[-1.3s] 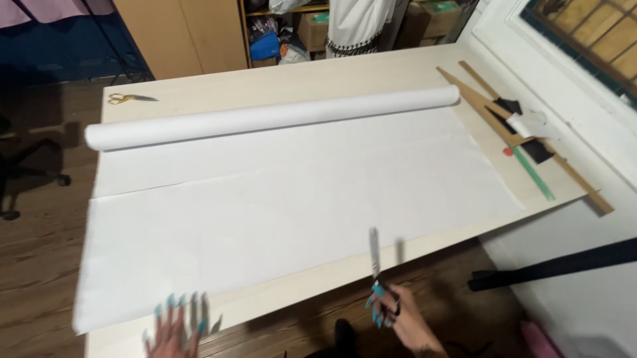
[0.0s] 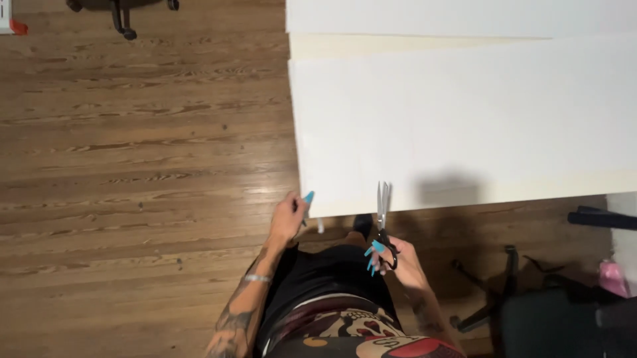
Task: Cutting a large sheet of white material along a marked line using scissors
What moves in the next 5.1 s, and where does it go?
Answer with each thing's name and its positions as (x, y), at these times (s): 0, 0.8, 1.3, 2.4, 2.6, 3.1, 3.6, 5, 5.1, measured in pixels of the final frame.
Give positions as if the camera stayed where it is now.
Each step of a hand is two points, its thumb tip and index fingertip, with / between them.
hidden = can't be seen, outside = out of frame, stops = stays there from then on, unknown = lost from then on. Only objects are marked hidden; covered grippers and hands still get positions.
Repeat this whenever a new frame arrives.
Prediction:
black-handled scissors: (382, 228) (318, 240) (308, 242) (305, 220) (303, 216) (300, 214) (298, 210) (293, 189) (290, 189)
large white sheet of material: (478, 121) (440, 130) (437, 135) (420, 132) (418, 128) (419, 127) (421, 131) (425, 124) (425, 126)
left hand: (304, 200)/(301, 205) (300, 199)/(299, 197) (299, 201)/(299, 211) (293, 206)/(295, 216) (292, 205)/(294, 216) (291, 206)/(293, 217) (289, 208)/(293, 219) (283, 209)/(286, 219) (282, 209)/(285, 219)
right hand: (372, 243)/(371, 251) (312, 253)/(316, 264) (299, 258)/(304, 270) (297, 230)/(297, 241) (295, 228)/(298, 240) (290, 228)/(296, 241) (290, 224)/(296, 239) (285, 197)/(290, 214) (283, 194)/(285, 215)

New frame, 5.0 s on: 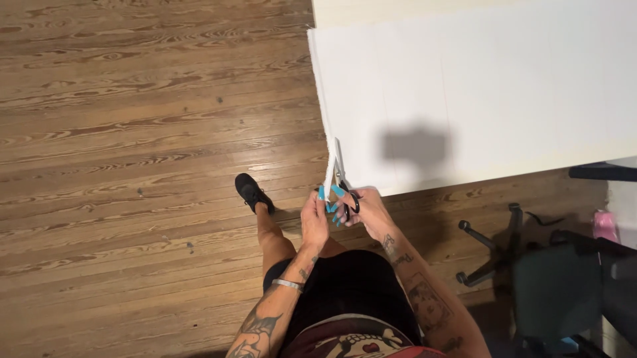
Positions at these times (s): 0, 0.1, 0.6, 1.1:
black-handled scissors: (339, 178) (339, 180) (342, 174) (351, 188)
left hand: (320, 196)/(323, 207) (318, 196)/(322, 207) (315, 197)/(320, 206) (306, 193)/(312, 204)
right hand: (333, 188)/(337, 205) (334, 187)/(334, 208) (335, 184)/(337, 202) (348, 195)/(347, 219)

